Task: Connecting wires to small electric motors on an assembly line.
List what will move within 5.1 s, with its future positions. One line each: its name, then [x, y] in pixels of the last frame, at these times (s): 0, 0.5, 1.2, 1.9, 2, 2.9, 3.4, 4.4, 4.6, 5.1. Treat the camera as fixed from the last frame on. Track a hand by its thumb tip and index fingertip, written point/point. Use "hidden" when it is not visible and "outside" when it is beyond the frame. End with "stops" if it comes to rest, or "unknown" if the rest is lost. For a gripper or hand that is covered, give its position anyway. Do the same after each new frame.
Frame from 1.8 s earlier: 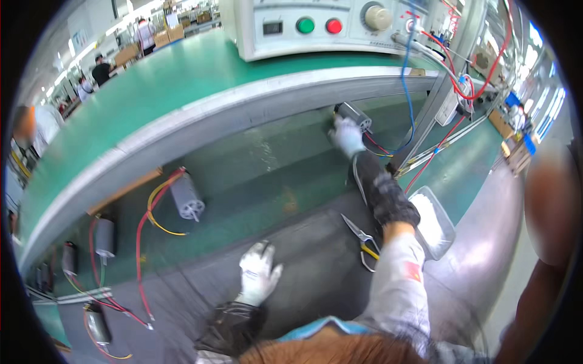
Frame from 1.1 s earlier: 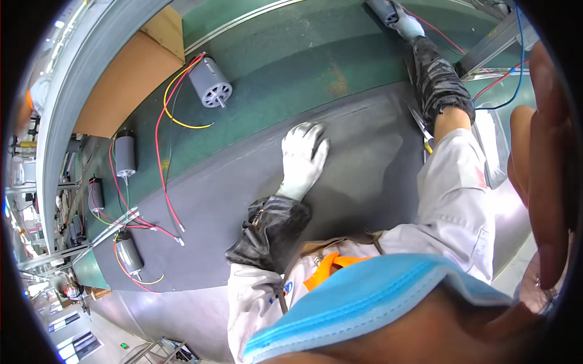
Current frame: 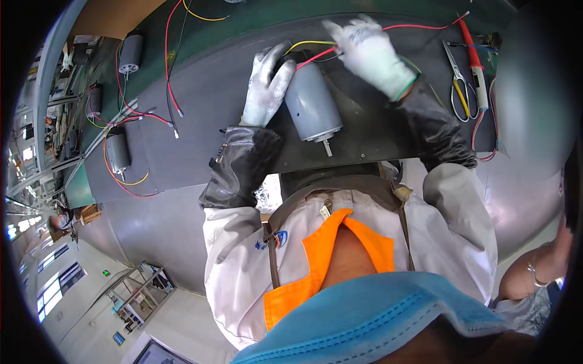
grey electric motor with wires: [311, 102] [294, 105] [296, 121] [325, 111] [327, 111] [315, 118] [321, 114] [323, 109] [328, 111] [306, 105]
white cable tie: hidden hidden hidden [454, 53] [429, 45] [299, 78] [327, 70] [327, 59] [330, 59] [305, 50]
white cable tie: hidden hidden hidden [437, 54] [408, 44] stops
left hand: [288, 67]/[285, 51] [273, 68]/[270, 94] [283, 75]/[277, 81] [316, 70]/[305, 95] [317, 74]/[301, 97] [289, 70]/[296, 79] [310, 64]/[309, 64] [302, 72]/[293, 60] [305, 73]/[303, 67] [298, 60]/[300, 58]
right hand: [345, 44]/[327, 24] [258, 227]/[248, 220] [500, 91]/[503, 89] [462, 41]/[457, 36] [435, 34]/[428, 24] [326, 96]/[312, 83] [334, 51]/[323, 33] [341, 38]/[341, 35] [341, 34]/[343, 28] [334, 57]/[337, 61]

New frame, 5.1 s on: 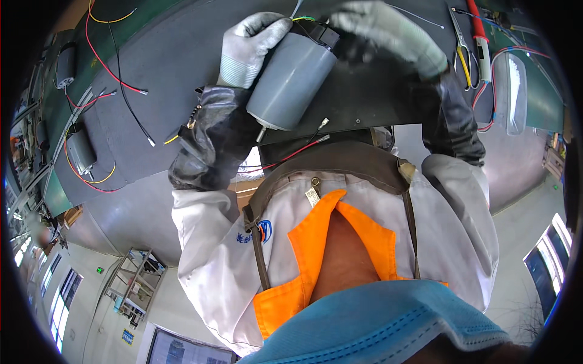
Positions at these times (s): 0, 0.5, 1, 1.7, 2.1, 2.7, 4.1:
grey electric motor with wires: [293, 77] [312, 100] [323, 101] [324, 110] [315, 99] [315, 99] [318, 93]
white cable tie: [296, 11] [330, 21] [336, 45] [346, 22] [353, 7] [314, 17] [322, 52]
scissors with a yellow handle: [463, 52] [463, 52] [463, 52] [463, 52] [467, 54] [462, 105] [420, 19]
left hand: [286, 23]/[288, 21] [316, 54]/[309, 48] [338, 62]/[333, 52] [328, 79]/[329, 62] [342, 50]/[344, 31] outside [318, 134]/[300, 74]
right hand: [335, 24]/[337, 29] [339, 44]/[315, 14] [354, 40]/[332, 26] outside/[281, 5] [467, 77]/[478, 63] [448, 113]/[450, 84] [400, 11]/outside

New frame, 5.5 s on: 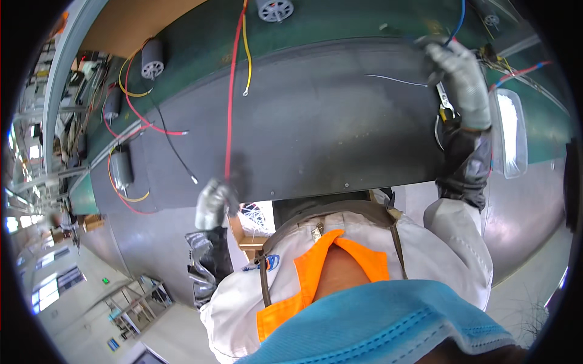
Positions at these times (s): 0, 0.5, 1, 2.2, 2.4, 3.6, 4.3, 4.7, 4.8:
grey electric motor with wires: [274, 8] hidden hidden [251, 12] [248, 10] [232, 8] [220, 21] stops
red and white test probe: [450, 85] [450, 85] [450, 85] [450, 85] [458, 72] [469, 77] [478, 84] stops
blue test lead with black tip: [453, 35] [397, 148] [402, 147] [386, 106] [397, 128] [401, 125] [511, 74] stops
left hand: [227, 182]/[234, 173] [289, 107]/[305, 112] [297, 96]/[314, 93] [291, 101]/[307, 95] [312, 108]/[316, 101] [296, 104]/[320, 101] [192, 142]/[183, 158] [124, 167]/[107, 172] [122, 165]/[106, 171]
right hand: [436, 53]/[425, 50] [339, 142]/[327, 114] [348, 125]/[344, 86] [434, 94]/[444, 69] [462, 88]/[470, 74] [472, 96]/[472, 73] [390, 101]/[383, 82] [338, 104]/[331, 88] [340, 99]/[334, 83]

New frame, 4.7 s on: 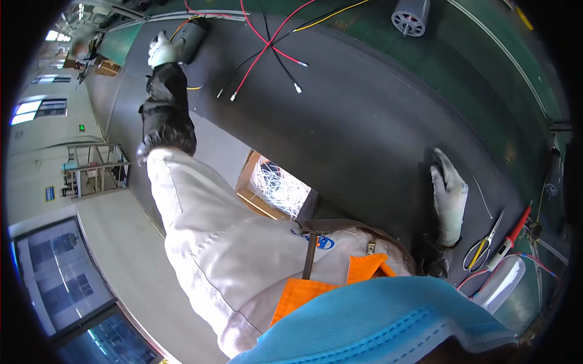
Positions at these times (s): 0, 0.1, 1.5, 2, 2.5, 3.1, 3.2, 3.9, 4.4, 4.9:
grey electric motor with wires: [189, 41] [188, 42] [329, 97] [488, 58] [476, 58] stops
grey electric motor with wires: [553, 173] [553, 173] [553, 173] hidden hidden hidden hidden [513, 152] [440, 204] [417, 184]
white cable tie: [483, 197] [483, 197] [483, 197] [483, 197] [483, 197] [468, 232] [467, 232] [474, 231] stops
left hand: [182, 40]/[160, 32] [180, 37]/[159, 31] [327, 92]/[323, 82] [492, 73]/[475, 36] [383, 57]/[402, 34] [449, 225]/[457, 227] [448, 229]/[456, 231] [489, 138]/[494, 115] [420, 134]/[427, 121] [425, 134]/[397, 149]
right hand: [436, 169]/[440, 151] [439, 166]/[443, 149] [437, 162]/[441, 149] [484, 195]/[490, 182] [546, 177]/[551, 177] [538, 150]/[543, 159] [540, 156]/[544, 165] [501, 163]/[510, 149] [454, 175]/[464, 160] [272, 235]/[273, 225]

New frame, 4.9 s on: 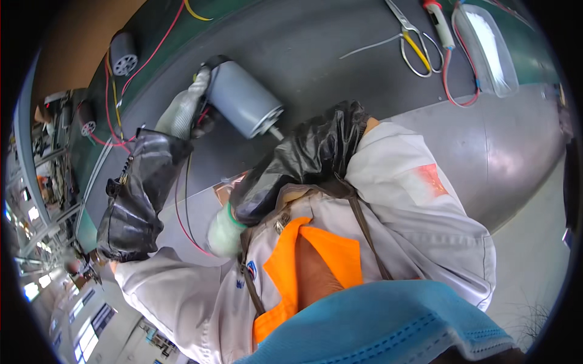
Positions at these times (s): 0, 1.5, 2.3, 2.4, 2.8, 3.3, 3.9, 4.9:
grey electric motor with wires: [242, 98] [245, 132] [261, 121] [264, 121] [273, 117] [283, 106] [293, 118] [301, 113]
white cable tie: [371, 45] hidden [272, 80] [274, 81] [290, 73] [294, 55] [295, 70] [303, 35]
scissors with a yellow handle: [412, 38] [412, 38] [412, 38] [412, 38] [412, 38] [412, 38] [412, 38] [416, 71]
left hand: [207, 70]/[220, 97] [213, 100]/[230, 96] [249, 78]/[251, 76] [253, 77]/[255, 74] [270, 69]/[270, 63] [266, 79]/[258, 64] [285, 85]/[279, 82] [299, 45]/[304, 48]
right hand: [227, 242]/[225, 235] [258, 100]/[262, 98] [262, 64]/[247, 48] [264, 64]/[249, 46] [278, 62]/[266, 54] [300, 31]/[300, 30] [295, 47]/[288, 59] [427, 106]/[429, 74]

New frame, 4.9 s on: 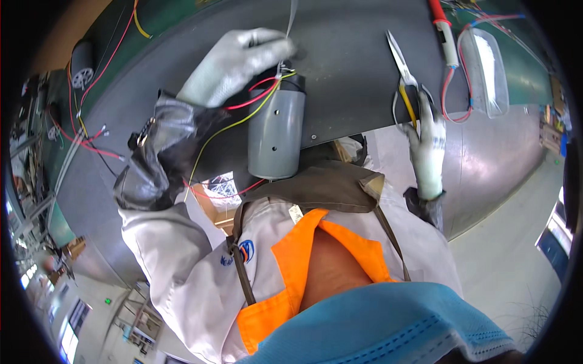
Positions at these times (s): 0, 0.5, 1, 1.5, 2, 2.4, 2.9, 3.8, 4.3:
grey electric motor with wires: [276, 127] [276, 127] [276, 127] [282, 119] outside hidden hidden hidden hidden
white cable tie: [288, 32] [285, 43] [295, 58] hidden hidden hidden hidden hidden hidden
scissors with a yellow handle: [406, 84] [355, 88] [379, 68] [390, 58] stops
blue test lead with black tip: [471, 6] [471, 6] [471, 6] [471, 6] [471, 6] outside outside [401, 41] [389, 56]
left hand: [283, 47]/[288, 50] [244, 20]/[268, 20] [196, 216]/[197, 203] [281, 133]/[258, 85] outside [266, 133]/[277, 131] [238, 66]/[255, 57] [281, 44]/[298, 43] [284, 38]/[300, 37]
right hand: [413, 121]/[421, 90] [354, 109]/[347, 68] [385, 74]/[380, 44] [305, 106]/[305, 115] [391, 23]/[380, 13] [465, 11]/outside outside [394, 50]/[384, 32] [350, 62]/[332, 67]

